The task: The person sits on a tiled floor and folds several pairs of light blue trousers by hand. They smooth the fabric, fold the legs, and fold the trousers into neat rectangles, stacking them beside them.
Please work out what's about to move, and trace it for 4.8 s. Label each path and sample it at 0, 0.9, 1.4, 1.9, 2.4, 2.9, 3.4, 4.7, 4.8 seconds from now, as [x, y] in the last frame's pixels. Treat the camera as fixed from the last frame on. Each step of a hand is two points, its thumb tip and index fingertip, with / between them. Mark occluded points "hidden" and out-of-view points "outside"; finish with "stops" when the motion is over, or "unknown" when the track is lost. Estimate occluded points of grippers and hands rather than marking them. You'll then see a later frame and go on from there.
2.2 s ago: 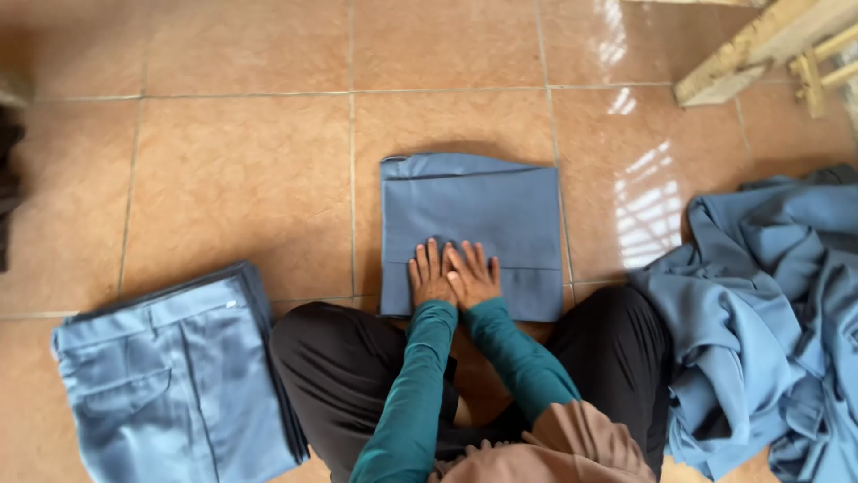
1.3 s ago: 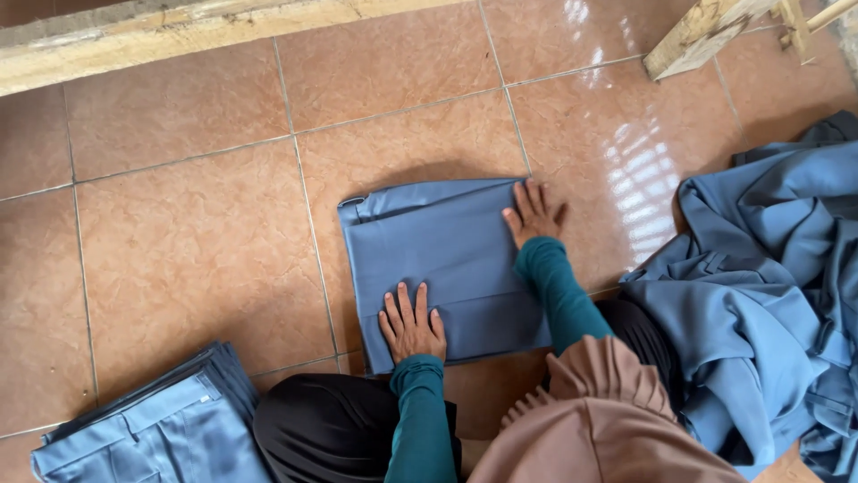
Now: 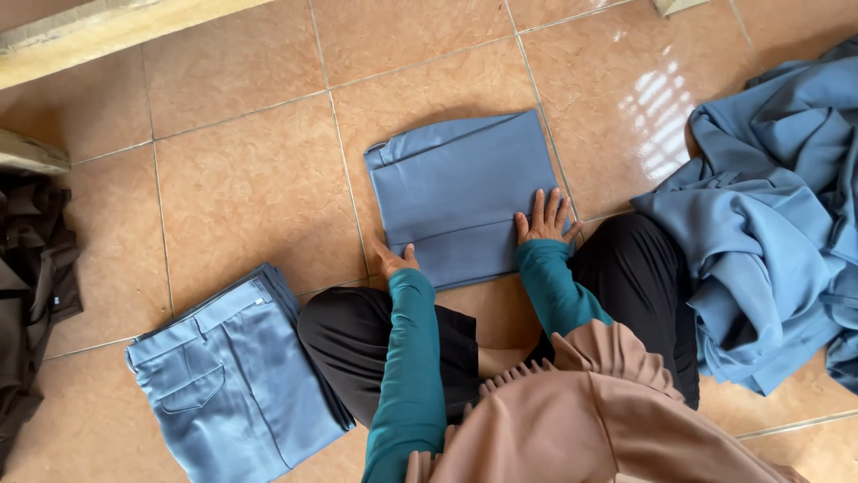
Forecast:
light blue trousers: [466, 201] [407, 219] [472, 192] [465, 204] [461, 216] [293, 265] [243, 401] [224, 423] [221, 417]
left hand: [413, 244]/[373, 237] [380, 223]/[383, 209] [432, 258]/[446, 281] [444, 255]/[418, 253] [428, 272]/[402, 266] [250, 359]/[231, 354] [278, 476]/outside outside [231, 467]/outside
right hand: [518, 214]/[540, 190] [475, 269]/[473, 242] [487, 234]/[476, 244] [503, 213]/[508, 215] [517, 192]/[538, 184] [304, 190]/[304, 162] [272, 324]/[278, 308] [229, 334]/[209, 309] [223, 358]/[197, 337]

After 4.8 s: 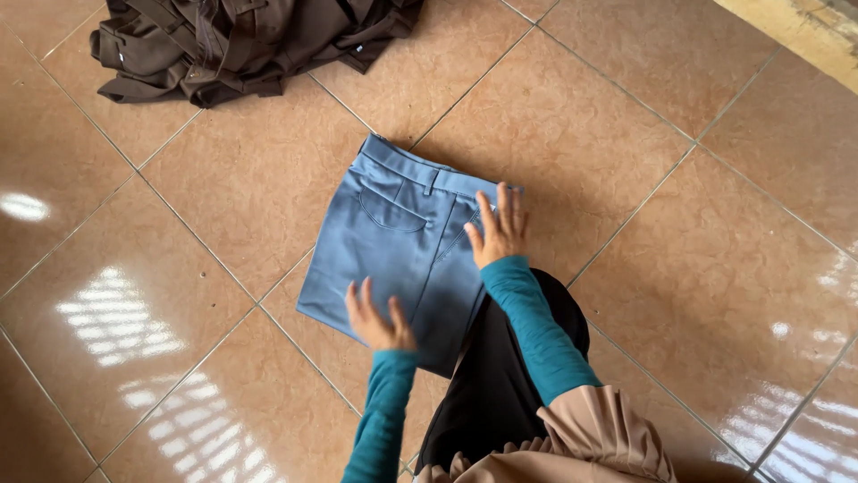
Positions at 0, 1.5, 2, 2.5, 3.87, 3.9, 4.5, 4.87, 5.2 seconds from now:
left hand: [391, 295]/[365, 276] [508, 244]/[494, 214] [592, 266]/[587, 232] [683, 331]/[687, 297] outside outside outside outside outside
right hand: [467, 223]/[479, 193] [513, 243]/[529, 210] [589, 266]/[618, 239] [687, 335]/[729, 320] outside outside outside outside outside

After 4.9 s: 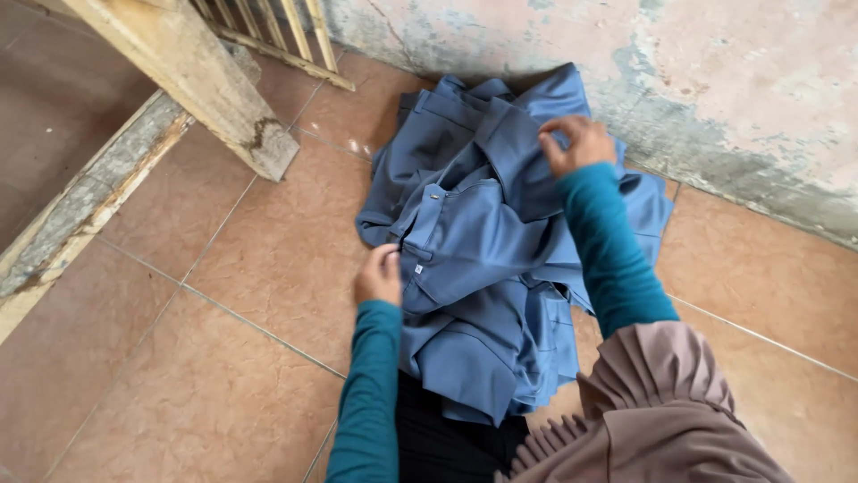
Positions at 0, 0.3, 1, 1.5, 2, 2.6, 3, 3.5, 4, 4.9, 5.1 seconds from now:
light blue trousers: [483, 228] [489, 224] [473, 244] [463, 256] [413, 293] [318, 395] [263, 471] [266, 474] outside outside outside
left hand: [397, 257]/[393, 247] [420, 244]/[412, 245] [302, 333]/[308, 330] [336, 307]/[309, 321] [241, 403]/[230, 422] outside outside outside outside outside outside
right hand: [538, 140]/[542, 134] [516, 151]/[532, 116] [359, 327]/[352, 328] [388, 361]/[396, 345] [372, 365]/[373, 361] outside outside [304, 437]/[307, 431] [242, 472]/[242, 470] [254, 356]/[243, 355] [238, 418]/[218, 426]

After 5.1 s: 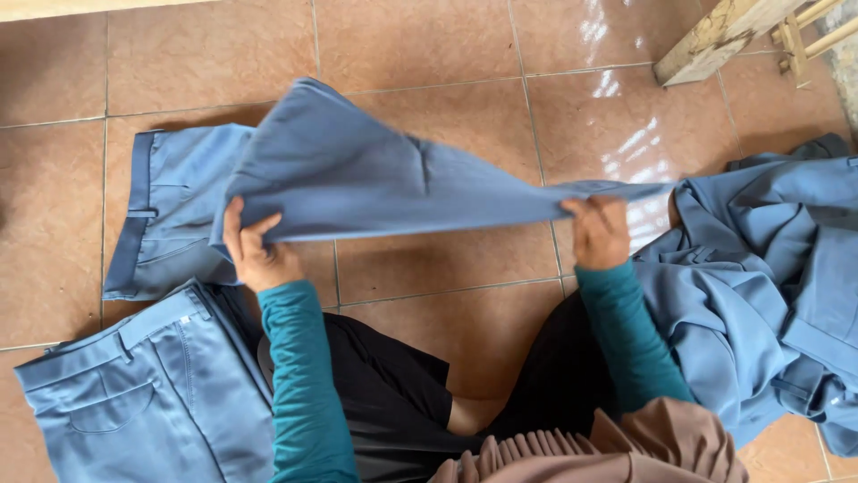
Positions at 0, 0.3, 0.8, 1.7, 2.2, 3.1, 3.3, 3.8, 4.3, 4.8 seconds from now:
light blue trousers: [375, 181] [337, 227] [333, 228] [340, 226] [338, 227] [364, 216] [360, 219] [351, 213] stops
left hand: [267, 232]/[278, 219] [275, 292]/[269, 269] [391, 295]/[388, 282] [382, 292]/[381, 291] [367, 295]/[372, 287] [341, 247]/[319, 236] [325, 238]/[318, 234] [406, 187]/[407, 162] [393, 181]/[389, 154] [382, 197]/[370, 174]
right hand: [581, 212]/[566, 201] [519, 290]/[499, 284] [546, 251]/[557, 241] [542, 259]/[552, 254] [531, 258]/[556, 250] [566, 247]/[590, 205] [572, 247]/[591, 208] [491, 212]/[503, 190] stops

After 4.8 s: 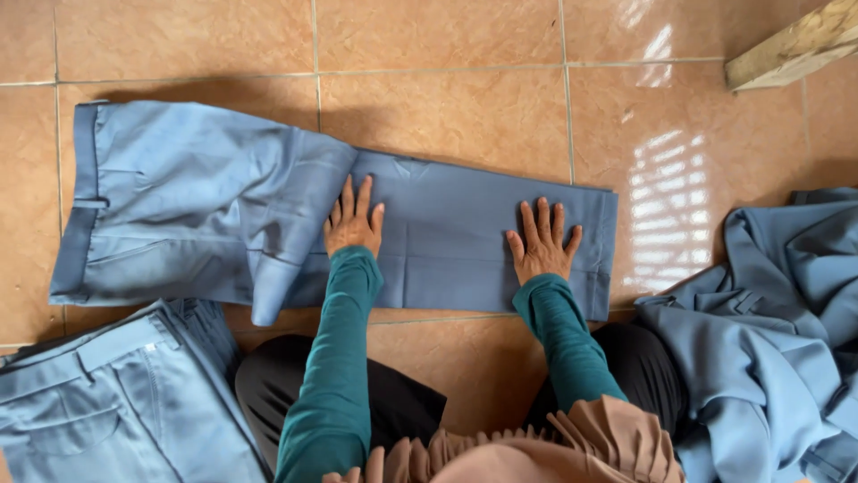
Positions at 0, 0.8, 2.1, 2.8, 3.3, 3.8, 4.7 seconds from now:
light blue trousers: [338, 221] [338, 221] [462, 267] [360, 223] [351, 218] stops
left hand: [380, 207]/[368, 179] [396, 236]/[382, 208] [575, 276]/[563, 247] [370, 225]/[373, 229] [382, 240]/[362, 208] [439, 225]/[433, 196] [425, 185]/[410, 156]
right hand: [509, 231]/[525, 205] [558, 238]/[572, 217] [790, 298]/[780, 247] [406, 256]/[422, 219] [555, 252]/[574, 237] [475, 225]/[489, 195] [541, 198]/[569, 174]

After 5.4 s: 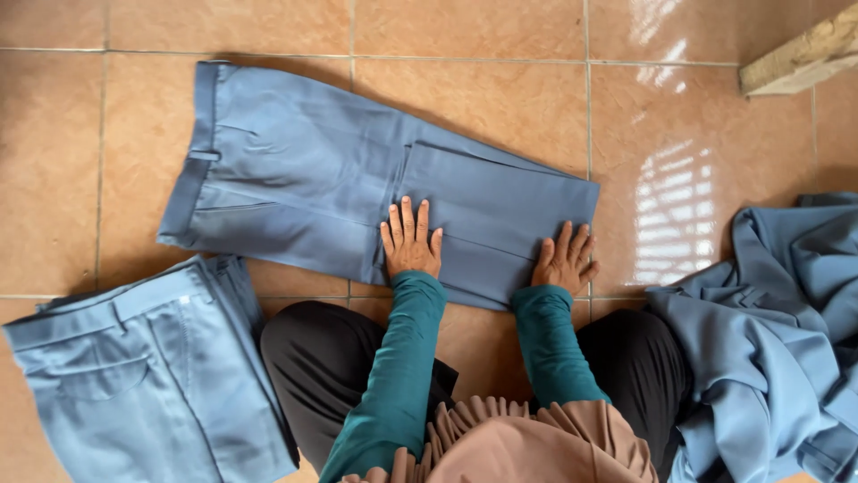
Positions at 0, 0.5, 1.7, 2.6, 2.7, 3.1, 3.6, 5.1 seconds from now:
light blue trousers: [382, 197] [384, 199] [467, 236] [485, 237] [481, 236] stops
left hand: [441, 229]/[425, 201] [422, 251]/[400, 227] [477, 315]/[490, 316] [414, 242]/[404, 239] [392, 253]/[384, 253] [391, 288]/[366, 259] [447, 260]/[436, 232] [432, 253]/[418, 227]
right hand: [546, 240]/[568, 223] [552, 268]/[569, 255] [472, 266]/[495, 232] [507, 284]/[515, 250] [506, 285]/[517, 251] [511, 280]/[514, 247] [458, 277]/[469, 246] [518, 278]/[545, 258]

